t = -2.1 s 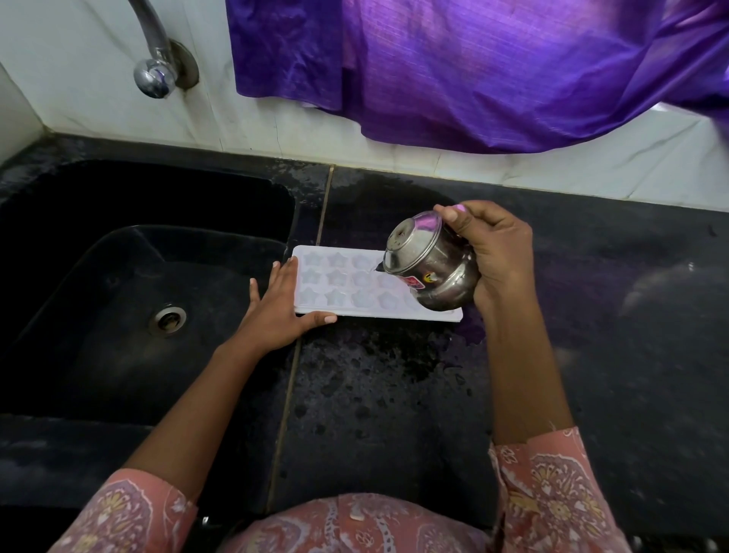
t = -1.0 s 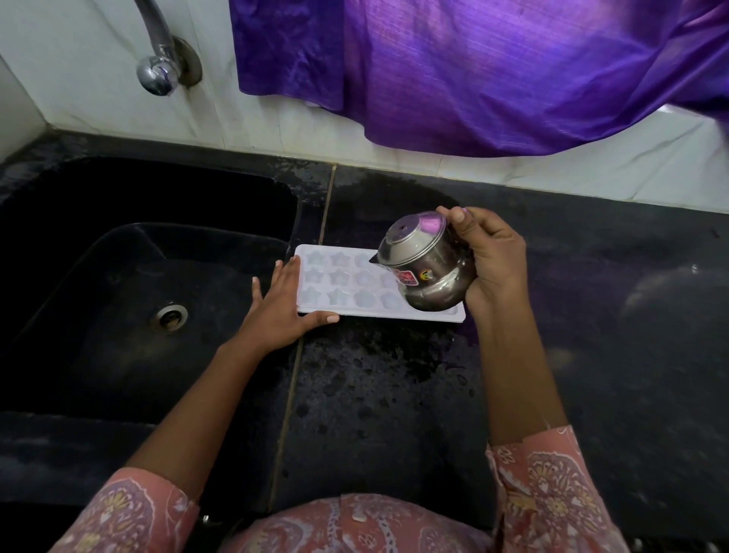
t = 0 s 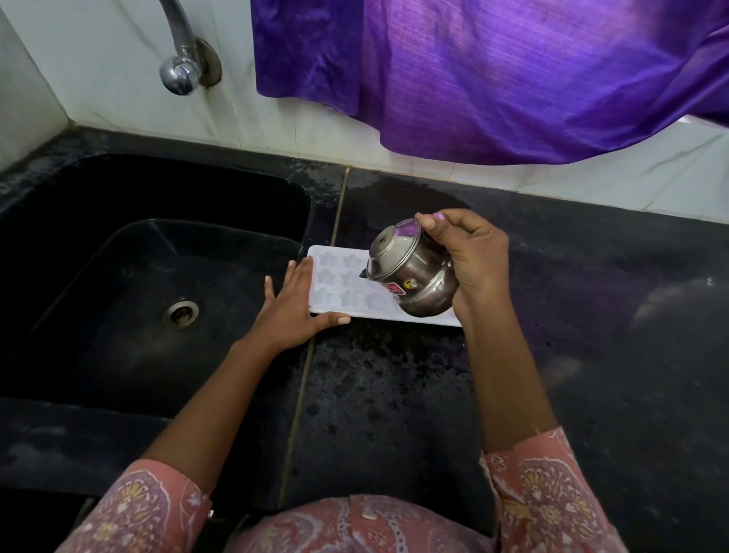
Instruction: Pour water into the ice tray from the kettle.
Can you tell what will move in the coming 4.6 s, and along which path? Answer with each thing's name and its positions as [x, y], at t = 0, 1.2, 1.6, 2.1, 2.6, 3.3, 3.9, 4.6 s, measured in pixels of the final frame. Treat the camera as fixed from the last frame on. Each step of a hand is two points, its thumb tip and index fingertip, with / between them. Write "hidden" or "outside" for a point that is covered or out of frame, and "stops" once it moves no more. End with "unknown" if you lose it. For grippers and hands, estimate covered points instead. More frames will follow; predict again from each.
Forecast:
small steel kettle: [412, 268] [415, 263] [400, 263] [382, 266] [381, 260] [383, 257] [383, 257] [391, 218]
left hand: [351, 315]/[310, 253] [349, 315]/[309, 252] [349, 317]/[310, 251] [349, 313]/[309, 253] [350, 314]/[309, 253] [349, 314]/[308, 253] [353, 318]/[304, 250] [373, 213]/[371, 191]
right hand: [417, 222]/[429, 217] [421, 215]/[432, 213] [416, 214]/[424, 214] [385, 221]/[399, 217] [381, 214]/[395, 210] [384, 211]/[396, 208] [408, 207]/[415, 210] [434, 177]/[424, 183]

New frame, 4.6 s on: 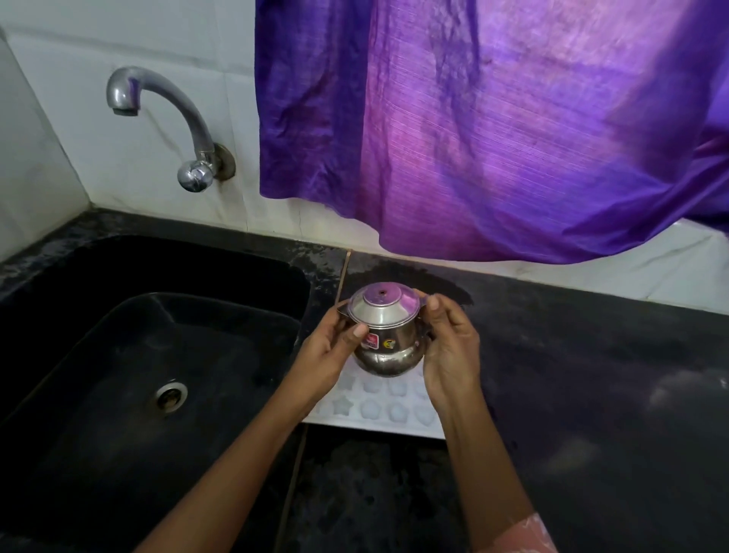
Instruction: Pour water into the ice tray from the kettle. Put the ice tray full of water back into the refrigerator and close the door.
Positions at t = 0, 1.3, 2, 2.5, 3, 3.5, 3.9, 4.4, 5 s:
small steel kettle: [386, 328] [384, 301] [383, 303] [383, 303] [383, 303] [383, 303] [383, 303] [383, 303] hidden
white ice tray: [382, 398] [382, 398] [382, 388] [380, 388] [378, 390] [337, 408] [257, 472] outside outside
left hand: [367, 327]/[366, 299] [375, 303]/[363, 275] [352, 399]/[307, 324] [352, 443]/[316, 337] [350, 444]/[318, 343] [289, 482]/[254, 372] outside/[114, 454] outside unknown
right hand: [428, 295]/[420, 294] [414, 290]/[415, 285] [407, 441]/[469, 360] [404, 440]/[466, 368] [403, 436]/[465, 366] [364, 468]/[431, 372] outside/[364, 408] outside/[182, 521] outside

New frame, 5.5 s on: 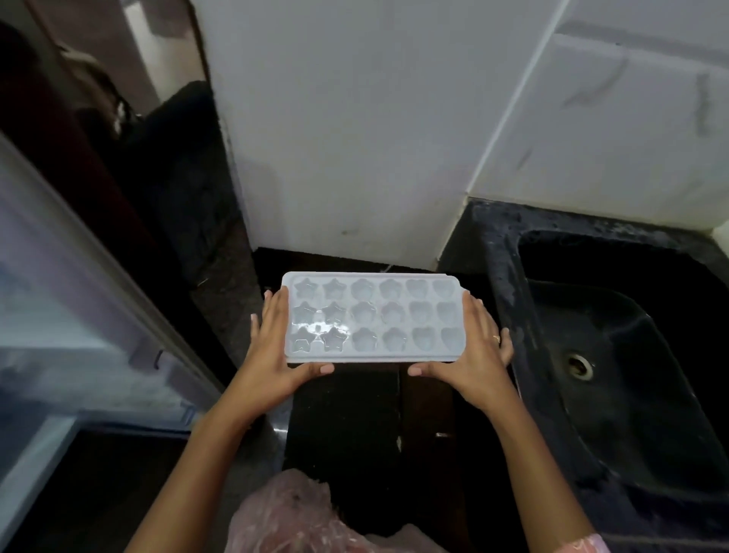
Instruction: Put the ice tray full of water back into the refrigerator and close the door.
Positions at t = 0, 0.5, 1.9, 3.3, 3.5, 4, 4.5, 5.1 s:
white ice tray: [375, 316] [274, 364] outside outside outside outside outside outside
left hand: [336, 368]/[281, 284] [257, 452]/[156, 371] outside unknown
right hand: [396, 373]/[448, 281] [320, 408]/[348, 290] outside outside outside outside outside outside

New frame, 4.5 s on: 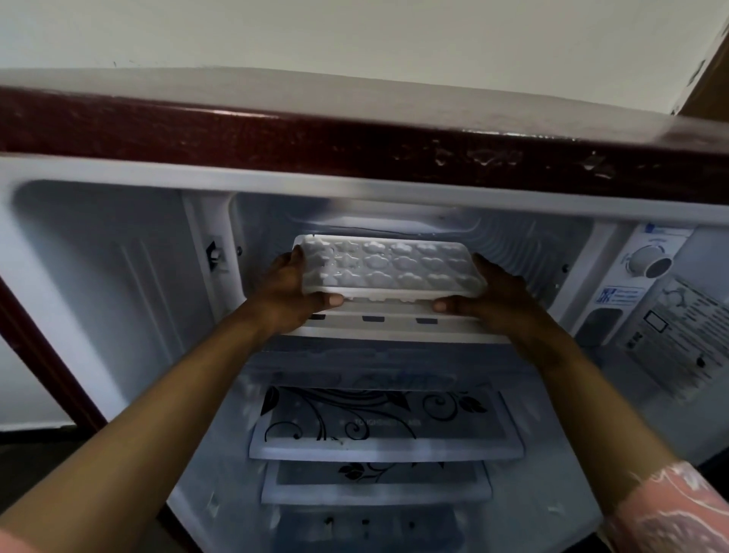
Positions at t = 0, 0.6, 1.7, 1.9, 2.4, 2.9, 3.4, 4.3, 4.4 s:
left hand: [350, 302]/[317, 247] [351, 288]/[296, 226] unknown
right hand: [435, 300]/[458, 241] [419, 301]/[471, 249] unknown

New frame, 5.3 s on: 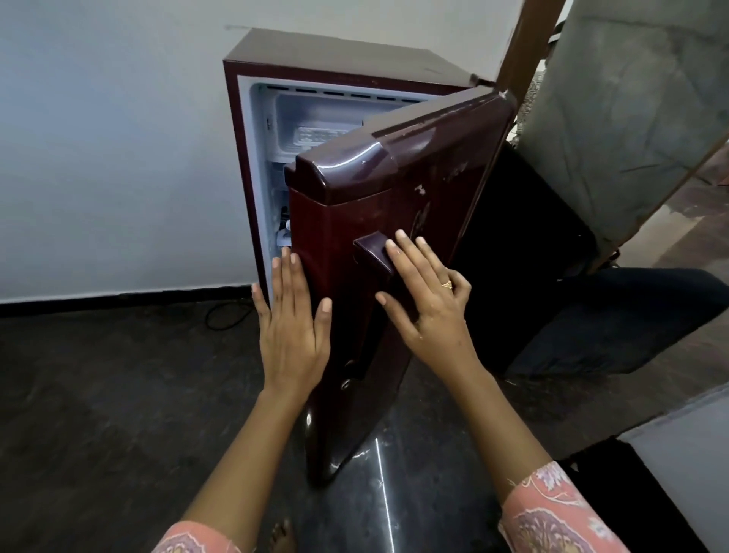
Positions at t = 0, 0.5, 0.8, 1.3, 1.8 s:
maroon refrigerator door: [382, 274] [367, 246] [366, 234] [374, 225] [382, 220]
left hand: [326, 294]/[286, 254] [298, 263]/[244, 221] [281, 229]/[231, 193] [267, 195]/[230, 163] [263, 186]/[233, 156]
right hand: [376, 289]/[388, 238] [302, 238]/[302, 191] [274, 207]/[272, 167] [257, 174]/[256, 143] [259, 170]/[255, 137]

